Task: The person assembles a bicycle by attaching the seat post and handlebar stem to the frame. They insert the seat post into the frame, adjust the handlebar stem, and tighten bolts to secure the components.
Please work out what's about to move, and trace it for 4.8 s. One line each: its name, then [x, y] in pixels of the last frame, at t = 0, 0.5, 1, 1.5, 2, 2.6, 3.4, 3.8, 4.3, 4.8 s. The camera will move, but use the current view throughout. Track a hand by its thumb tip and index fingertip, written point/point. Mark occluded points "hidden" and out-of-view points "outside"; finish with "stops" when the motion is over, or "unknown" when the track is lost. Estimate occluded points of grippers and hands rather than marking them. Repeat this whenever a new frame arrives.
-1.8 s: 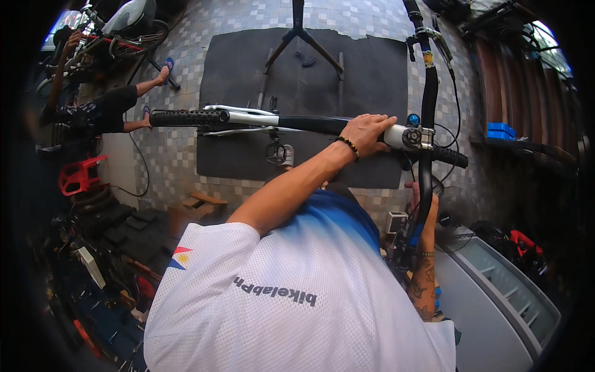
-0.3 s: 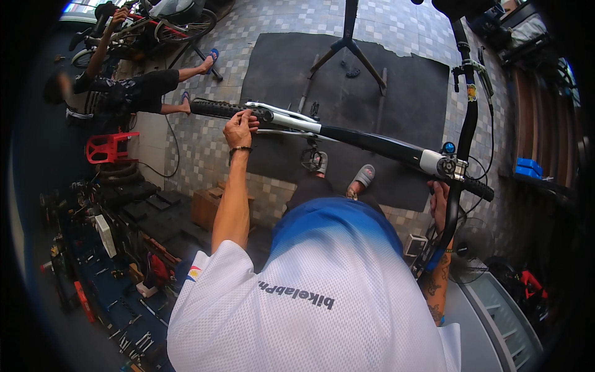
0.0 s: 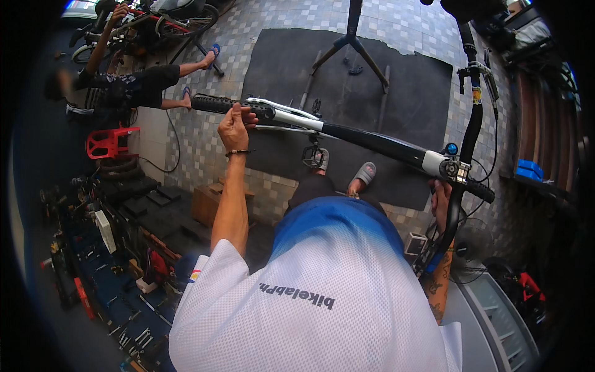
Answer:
black and white mountain bike: [351, 135] [351, 135] [351, 134] [351, 133] [354, 133] [351, 130] [347, 129] [376, 139] [373, 133] [385, 138]
thin black cable housing: hidden hidden hidden [465, 213] [455, 237] [476, 236] [469, 185] [472, 153] [471, 158] [478, 172]
left hand: [236, 104]/[246, 107] [224, 115]/[232, 114] [222, 113]/[231, 110] [257, 108]/[258, 106] [267, 106]/[268, 114] [263, 102]/[259, 117] [259, 106]/[258, 113] [423, 108]/[425, 105] [462, 109]/[463, 113] [462, 109]/[465, 112]
right hand: [437, 181]/[430, 182] [437, 179]/[430, 182] [439, 179]/[431, 182] [451, 198]/[443, 201] [459, 244]/[454, 238] [495, 266]/[492, 249] [478, 182]/[467, 180] [480, 141]/[465, 133] [487, 168]/[464, 166] [466, 238]/[463, 231]

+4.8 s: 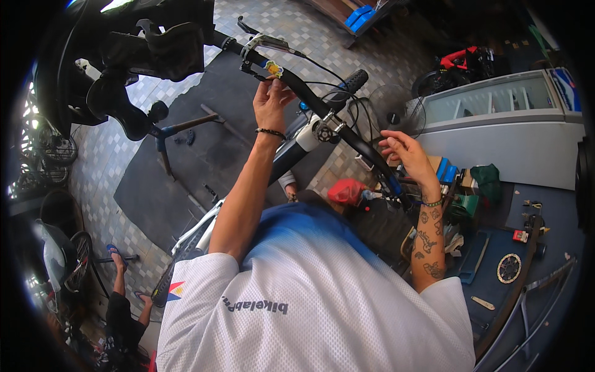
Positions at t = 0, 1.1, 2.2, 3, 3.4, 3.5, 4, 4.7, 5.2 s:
black and white mountain bike: [265, 172] [243, 196] [262, 186] [263, 186] [262, 186] [263, 185] [264, 185] [256, 188] [255, 188]
thin black cable housing: [337, 89] [358, 87] [358, 95] [353, 96] stops
left hand: [275, 80]/[279, 77] [285, 151]/[289, 147] [200, 254]/[203, 251] stops
right hand: [388, 138]/[381, 134] [387, 101]/[377, 99] [359, 119]/[354, 117] [359, 118]/[355, 118] [364, 117]/[357, 111] [371, 111]/[364, 106] [377, 92]/[373, 87] [299, 95]/[311, 71] [299, 93]/[308, 76]

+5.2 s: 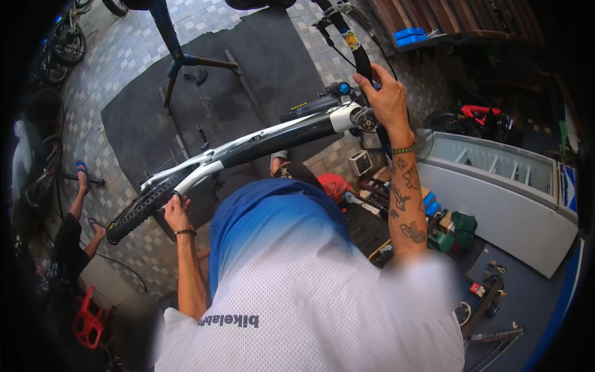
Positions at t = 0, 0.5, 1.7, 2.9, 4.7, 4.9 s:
black and white mountain bike: [260, 149] [253, 145] [240, 146] [253, 141] [249, 141] [247, 141]
thin black cable housing: [401, 98] [401, 98] hidden hidden [446, 104] [458, 111]
left hand: [173, 196]/[177, 193] [163, 180]/[164, 184] [161, 191]/[163, 187] [176, 185]/[176, 178] [177, 187]/[172, 190] [178, 190]/[173, 192]
right hand: [356, 75]/[367, 65] [457, 179]/[452, 171] [311, 276]/[315, 269] [345, 149]/[341, 146] [365, 122]/[356, 120] [388, 127]/[380, 126]

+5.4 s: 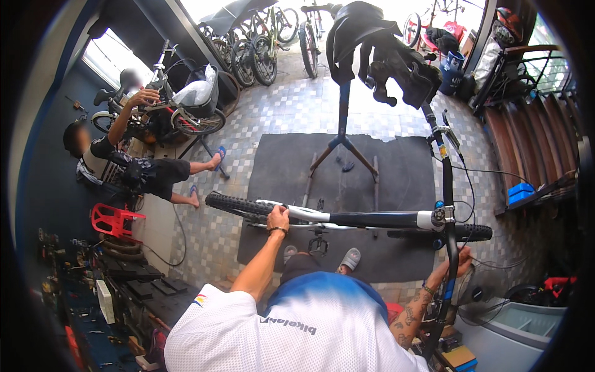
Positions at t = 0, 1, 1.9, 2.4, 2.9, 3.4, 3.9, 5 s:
black and white mountain bike: [356, 219] [291, 239] [291, 239] [291, 239] [343, 217] [339, 216] [334, 215] [343, 217]
black seat post with black and purple saddle: hidden [166, 361] [166, 361] [123, 334] [181, 206] [209, 177] [188, 167] [216, 199]
left hand: [288, 209]/[283, 209] [201, 323]/[197, 323] outside [133, 329]/[135, 328] [215, 204]/[207, 201] [237, 179]/[230, 174] [214, 169]/[209, 164] [248, 202]/[244, 189]
right hand: [464, 248]/[462, 247] [295, 197]/[296, 190] [277, 209]/[274, 203] [311, 194]/[309, 187] [302, 216]/[304, 210] [288, 223]/[291, 204] [286, 220]/[290, 206] [286, 222]/[297, 202]

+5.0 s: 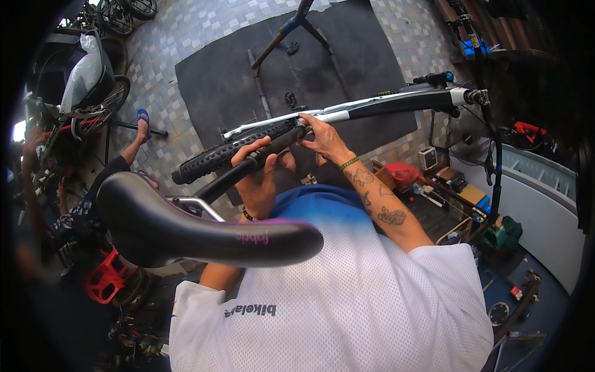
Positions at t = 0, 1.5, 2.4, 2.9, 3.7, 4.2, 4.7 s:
black and white mountain bike: [367, 110] [365, 107] [362, 106] [363, 107] [365, 106] [350, 116] [349, 123]
black seat post with black and purple saddle: [223, 183] [250, 165] [271, 160] [259, 156] [271, 152] [285, 149] [285, 149]
left hand: [274, 156]/[256, 142] [203, 196]/[174, 157] [246, 183]/[247, 152] [260, 169]/[244, 137] [259, 191]/[255, 141] [293, 91]/[287, 90] [299, 119]/[298, 108]
right hand: [300, 143]/[300, 114] [290, 143]/[300, 111] [290, 134]/[291, 122] [291, 134]/[292, 122] [284, 140]/[283, 127] [296, 141]/[293, 133] [299, 143]/[292, 134]

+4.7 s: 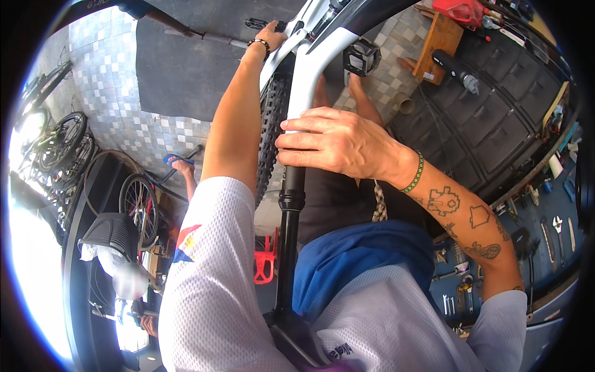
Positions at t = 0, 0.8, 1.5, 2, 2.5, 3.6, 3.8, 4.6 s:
black and white mountain bike: [358, 23] [348, 23] [348, 27] [354, 26] [353, 26] [354, 28] [357, 27] [356, 5]
black seat post with black and purple saddle: [289, 246] [289, 246] [289, 246] [289, 246] [289, 246] [289, 246] [289, 246] [286, 262]
left hand: [287, 35]/[274, 21] [290, 34]/[278, 19] [287, 32]/[276, 17] [287, 33]/[277, 18] [284, 35]/[275, 17] [287, 34]/[287, 31] [283, 27]/[275, 24] [287, 157]/[291, 159]
right hand: [307, 157]/[288, 152] [308, 151]/[282, 141] [311, 158]/[297, 151] [311, 164]/[296, 156] [308, 167]/[293, 160] [309, 167]/[294, 158] [308, 163]/[294, 155] [299, 149]/[278, 144]

